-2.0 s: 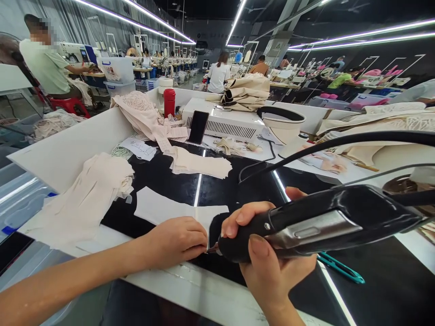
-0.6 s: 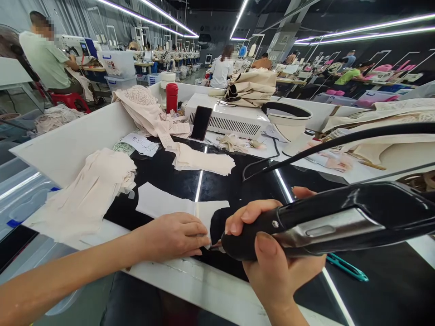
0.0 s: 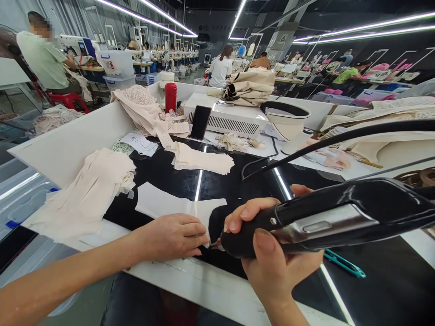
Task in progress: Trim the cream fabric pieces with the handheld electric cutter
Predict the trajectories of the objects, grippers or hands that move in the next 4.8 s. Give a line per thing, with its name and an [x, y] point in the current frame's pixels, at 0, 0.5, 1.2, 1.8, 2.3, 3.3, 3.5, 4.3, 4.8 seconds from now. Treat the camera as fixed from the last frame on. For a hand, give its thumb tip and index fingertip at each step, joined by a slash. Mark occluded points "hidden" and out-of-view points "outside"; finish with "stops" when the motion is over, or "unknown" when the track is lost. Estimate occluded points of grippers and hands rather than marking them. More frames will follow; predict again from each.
black handheld electric cutter: [326, 219] [327, 217] [320, 216] [320, 216] [313, 214] [306, 210] [335, 216] [338, 203] [334, 204]
cream fabric piece: [179, 207] [178, 207] [179, 207] [179, 207] [179, 207] [179, 206] [177, 214] [167, 218] [169, 217]
left hand: [204, 251]/[208, 240] [203, 251]/[209, 241] [203, 250]/[210, 242] [205, 250]/[209, 243] [206, 250]/[210, 241] [205, 251]/[211, 241] [200, 268]/[206, 257] [224, 243]/[228, 237] [223, 241]/[227, 239]
right hand: [254, 221]/[293, 186] [258, 217]/[298, 184] [254, 215]/[292, 184] [252, 213]/[292, 186] [250, 213]/[291, 183] [246, 213]/[278, 191] [265, 212]/[306, 183] [277, 195]/[317, 191] [273, 195]/[313, 190]

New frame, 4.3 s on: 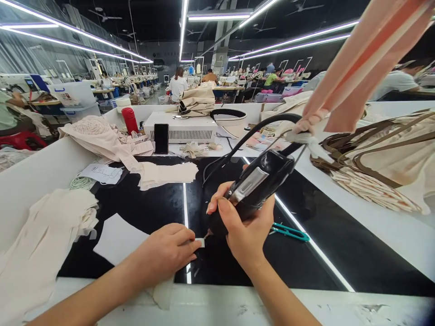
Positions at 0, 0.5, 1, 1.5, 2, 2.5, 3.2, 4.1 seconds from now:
black handheld electric cutter: [251, 190] [249, 191] [248, 192] [251, 200] [256, 198] [250, 194] [251, 194] [233, 192]
left hand: [197, 253]/[202, 245] [195, 252]/[200, 247] [194, 252]/[200, 247] [194, 251]/[201, 246] [183, 250]/[189, 245] [184, 249]/[187, 252] [175, 252]/[189, 254] [178, 254]/[192, 254]
right hand: [214, 195]/[239, 184] [212, 196]/[236, 184] [212, 198]/[234, 184] [212, 205]/[237, 194] [216, 204]/[241, 193] [211, 202]/[239, 188] [212, 201]/[239, 187] [198, 199]/[222, 186]

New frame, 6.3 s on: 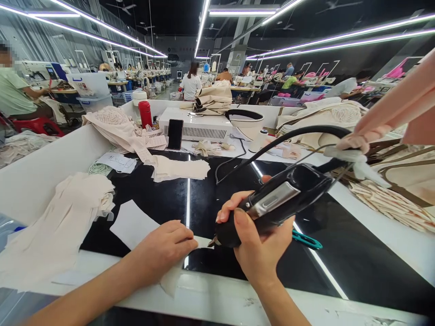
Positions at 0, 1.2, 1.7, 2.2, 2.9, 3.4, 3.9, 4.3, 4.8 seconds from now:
black handheld electric cutter: [275, 202] [288, 225] [291, 229] [259, 196] [241, 191] [244, 197] [237, 189] [231, 187] [240, 193]
cream fabric piece: [148, 231] [154, 232] [157, 236] [158, 235] [159, 234] stops
left hand: [185, 243]/[198, 246] [172, 245]/[187, 245] [201, 294]/[197, 251] [200, 292]/[198, 252] [196, 291]/[197, 253] [194, 281]/[188, 249] [192, 292]/[190, 252] [192, 292]/[190, 253] [190, 290]/[190, 252]
right hand: [231, 205]/[258, 191] [227, 221]/[264, 212] [228, 226]/[266, 202] [215, 200]/[244, 182] [202, 196]/[228, 187] [204, 201]/[229, 188] [200, 194]/[228, 173] [198, 192]/[219, 183] [204, 198]/[231, 175]

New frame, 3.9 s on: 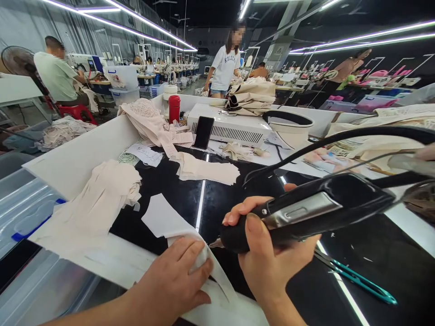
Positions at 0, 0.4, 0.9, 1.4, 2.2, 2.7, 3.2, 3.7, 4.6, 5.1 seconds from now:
black handheld electric cutter: [304, 213] [293, 208] [308, 219] [300, 215] [384, 252] [352, 249] [364, 252] [330, 252] [334, 225] [322, 224]
cream fabric piece: [179, 230] [180, 230] [179, 231] [180, 231] [189, 242] [186, 239] [184, 234] [186, 238] [182, 235] [182, 235]
left hand: [209, 302]/[211, 261] [208, 303]/[212, 262] [206, 299]/[212, 261] [211, 291]/[212, 259] [189, 250]/[191, 258] [220, 275]/[225, 280] [213, 266]/[221, 263] [213, 267]/[222, 268] [211, 264]/[223, 264] [211, 264]/[224, 264]
right hand: [247, 208]/[287, 189] [243, 205]/[272, 199] [253, 213]/[293, 192] [245, 210]/[279, 207] [299, 236]/[334, 226] [270, 234]/[326, 224] [281, 239]/[326, 225] [270, 236]/[322, 221] [270, 215]/[302, 200] [262, 214]/[297, 206]

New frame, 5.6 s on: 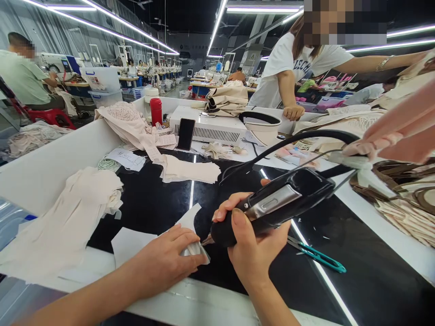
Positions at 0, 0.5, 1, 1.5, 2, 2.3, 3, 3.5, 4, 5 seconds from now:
black handheld electric cutter: [272, 205] [270, 204] [281, 216] [279, 218] [280, 220] [283, 216] [268, 202] [252, 201] [248, 209] [264, 204]
cream fabric piece: [167, 237] [167, 240] [175, 269] [172, 267] [175, 259] [178, 256] [177, 255] [177, 255] [176, 259] [175, 268]
left hand: [194, 262]/[207, 261] [197, 273]/[208, 260] [190, 248]/[195, 249] [186, 246]/[190, 242] [187, 276]/[199, 253] [188, 276]/[198, 253] [189, 275]/[199, 254] [190, 270]/[197, 251] unknown
right hand: [230, 203]/[256, 196] [228, 204]/[253, 196] [235, 216]/[265, 198] [231, 216]/[261, 208] [230, 217]/[261, 208] [234, 215]/[268, 193] [222, 201]/[251, 194] [217, 202]/[242, 192] [220, 209]/[245, 198] [223, 204]/[253, 194]

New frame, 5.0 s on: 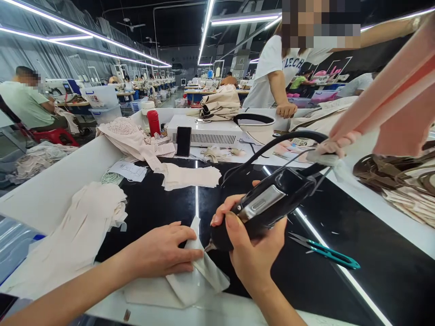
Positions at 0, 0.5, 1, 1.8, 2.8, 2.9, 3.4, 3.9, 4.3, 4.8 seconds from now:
black handheld electric cutter: [264, 205] [258, 199] [252, 193] [237, 183] [265, 185] stops
cream fabric piece: [184, 279] [183, 278] [184, 279] [181, 279] [191, 260] [192, 258] [195, 268] [204, 280] [208, 289] [213, 285]
teal thread snips: [326, 252] [326, 252] [326, 252] [326, 252] [367, 274] [356, 268] [307, 256] [321, 260] [329, 274] [272, 299]
right hand: [222, 208]/[249, 195] [218, 201]/[242, 195] [217, 194]/[239, 191] [210, 188]/[230, 181] [274, 255]/[272, 233] [277, 253]/[272, 242] [295, 257]/[286, 242] [316, 254]/[319, 265] [316, 268]/[290, 267] [272, 298]/[241, 272]

